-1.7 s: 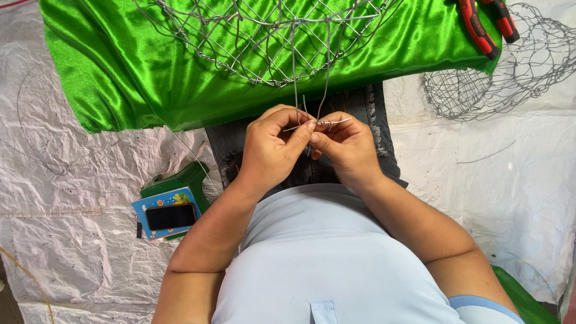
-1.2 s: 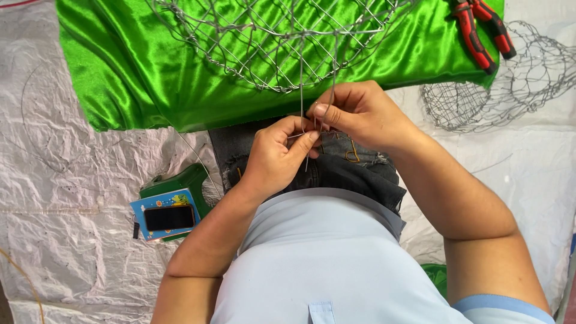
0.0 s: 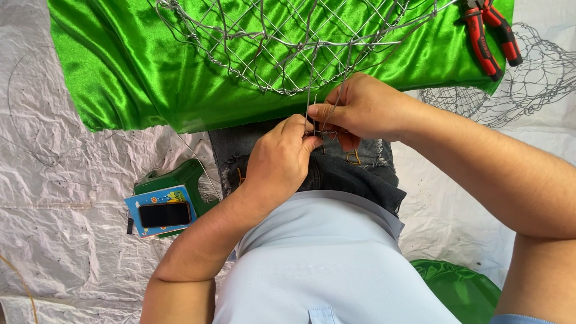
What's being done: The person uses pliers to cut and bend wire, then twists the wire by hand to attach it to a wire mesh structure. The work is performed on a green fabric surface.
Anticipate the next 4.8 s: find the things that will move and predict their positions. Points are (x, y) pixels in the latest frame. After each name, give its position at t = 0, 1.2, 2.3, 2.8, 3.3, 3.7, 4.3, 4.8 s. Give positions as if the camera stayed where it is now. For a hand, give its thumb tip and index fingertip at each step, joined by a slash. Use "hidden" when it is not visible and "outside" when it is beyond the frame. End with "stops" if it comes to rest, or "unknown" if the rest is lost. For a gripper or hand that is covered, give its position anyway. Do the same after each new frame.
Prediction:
left hand: (319, 135)/(310, 132) (315, 141)/(307, 145) (323, 130)/(315, 135) (319, 128)/(302, 138) (325, 124)/(323, 128) (322, 136)/(326, 141) stops
right hand: (310, 111)/(329, 135) (315, 126)/(324, 139) (316, 142)/(312, 114) (320, 133)/(316, 152) (333, 153)/(334, 126) (328, 135)/(318, 127) (321, 136)/(324, 122) (322, 123)/(343, 122)

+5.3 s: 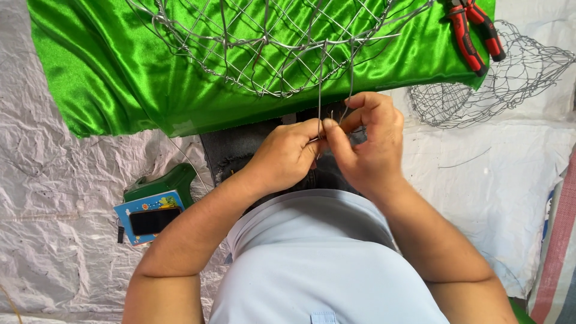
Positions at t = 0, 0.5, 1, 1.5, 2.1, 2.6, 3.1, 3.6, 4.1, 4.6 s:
left hand: (327, 139)/(327, 147) (320, 154)/(325, 161) (320, 156)/(320, 165) (320, 166)/(318, 178) (325, 160)/(316, 169) (321, 148)/(304, 165) (321, 142)/(302, 159) (322, 141)/(311, 154) (323, 142)/(312, 155) (329, 146)/(312, 159)
right hand: (330, 121)/(348, 112) (340, 124)/(334, 113) (319, 163)/(328, 138) (324, 153)/(326, 155) (320, 157)/(317, 142) (321, 151)/(320, 147) (329, 168)/(321, 139) (330, 142)/(336, 147) (334, 150)/(342, 165) (330, 155)/(338, 137)

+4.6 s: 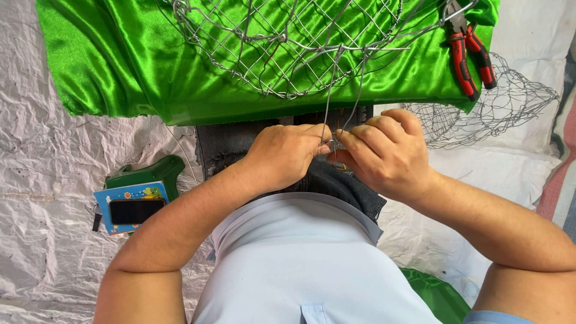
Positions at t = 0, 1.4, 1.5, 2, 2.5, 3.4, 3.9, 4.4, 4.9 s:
silver wire mesh basket: (293, 43) (299, 43) (299, 42) (300, 35) (301, 31) (310, 29) (309, 33) (312, 35) (305, 35)
left hand: (330, 143)/(310, 155) (311, 128)/(325, 127) (309, 129)/(325, 127) (335, 141)/(330, 144) (329, 155)/(324, 164) (340, 159)/(325, 166) (341, 149)/(317, 158) (337, 154)/(328, 158) (341, 158)/(328, 170)
right hand: (329, 152)/(339, 134) (335, 128)/(352, 141) (337, 123)/(353, 140) (375, 131)/(381, 113) (324, 156)/(327, 135) (330, 153)/(326, 142) (338, 149)/(333, 164) (356, 150)/(348, 150) (340, 153)/(338, 147)

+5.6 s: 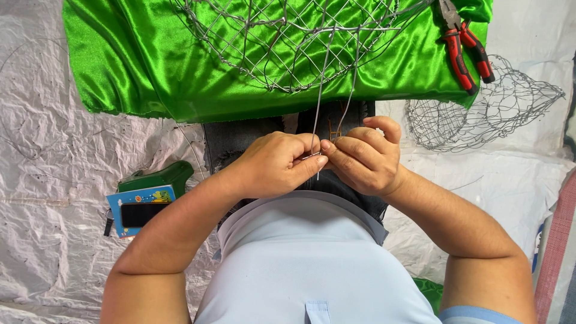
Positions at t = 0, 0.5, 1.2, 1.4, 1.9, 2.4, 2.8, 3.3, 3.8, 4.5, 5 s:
silver wire mesh basket: (292, 38) (289, 39) (292, 41) (291, 42) (295, 40) (295, 43) (296, 45) (297, 49) (310, 43) (329, 24) (331, 25)
left hand: (322, 158)/(310, 169) (320, 154)/(316, 165) (321, 152)/(313, 165) (322, 148)/(313, 160) (325, 146)/(312, 155) (322, 121)/(320, 110) (307, 112)/(293, 102) (300, 108)/(292, 88) (314, 97)/(311, 89) (337, 77)/(328, 83) (344, 71)/(334, 83)
right hand: (322, 154)/(323, 146) (325, 150)/(320, 144) (322, 152)/(324, 144) (320, 151)/(326, 143) (329, 137)/(348, 141) (330, 111)/(334, 109) (330, 86)/(333, 85) (325, 88)/(327, 83) (349, 84)/(351, 78) (341, 95)/(351, 86) (353, 95)/(355, 88)

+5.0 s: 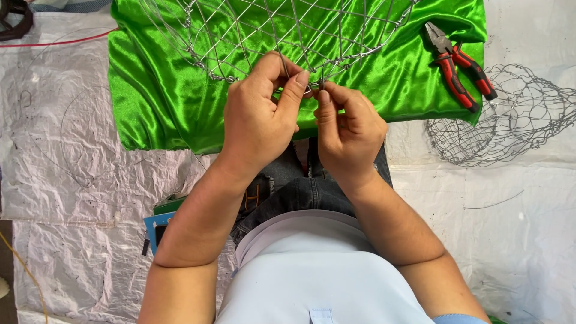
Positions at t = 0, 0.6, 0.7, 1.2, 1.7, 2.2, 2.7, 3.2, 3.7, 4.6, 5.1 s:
left hand: (304, 72)/(298, 84) (305, 64)/(306, 70) (304, 62)/(305, 71) (308, 71)/(307, 79) (310, 80)/(267, 32) (309, 76)/(318, 71) (313, 65)/(317, 66) (317, 74)/(321, 73) (319, 69)/(322, 72) (321, 70)/(322, 71) (316, 74)/(317, 85)
right hand: (323, 94)/(324, 88) (326, 89)/(325, 84) (327, 88)/(326, 82) (326, 88)/(333, 89) (329, 93)/(333, 95) (325, 96)/(324, 86) (321, 87)/(323, 85) (340, 83)/(336, 81) (335, 84)/(333, 87) (336, 87)/(334, 82) (333, 86)/(326, 82)

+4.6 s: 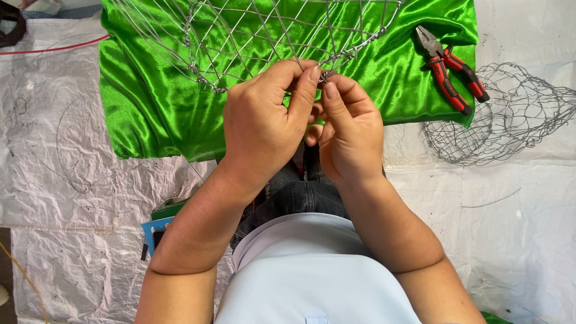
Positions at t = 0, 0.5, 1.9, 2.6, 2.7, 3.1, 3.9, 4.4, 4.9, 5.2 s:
silver wire mesh basket: (275, 39) (273, 42) (272, 49) (271, 49) (271, 50) (273, 49) (271, 53) (269, 53) (275, 61) (280, 67)
left hand: (313, 71)/(314, 72) (308, 76)/(310, 86) (309, 85)/(309, 101) (311, 90)/(316, 87) (312, 90)/(318, 84) (319, 119)/(325, 96) (309, 110)/(311, 108) (305, 101)/(301, 102) (315, 114)/(313, 116) (321, 119)/(320, 125)
right hand: (329, 88)/(327, 83) (326, 87)/(319, 83) (330, 94)/(325, 91) (333, 110)/(332, 110) (332, 113)/(331, 112) (328, 115)/(327, 110) (325, 124)/(326, 113) (334, 116)/(338, 113) (338, 120)/(330, 118) (332, 124)/(327, 130)

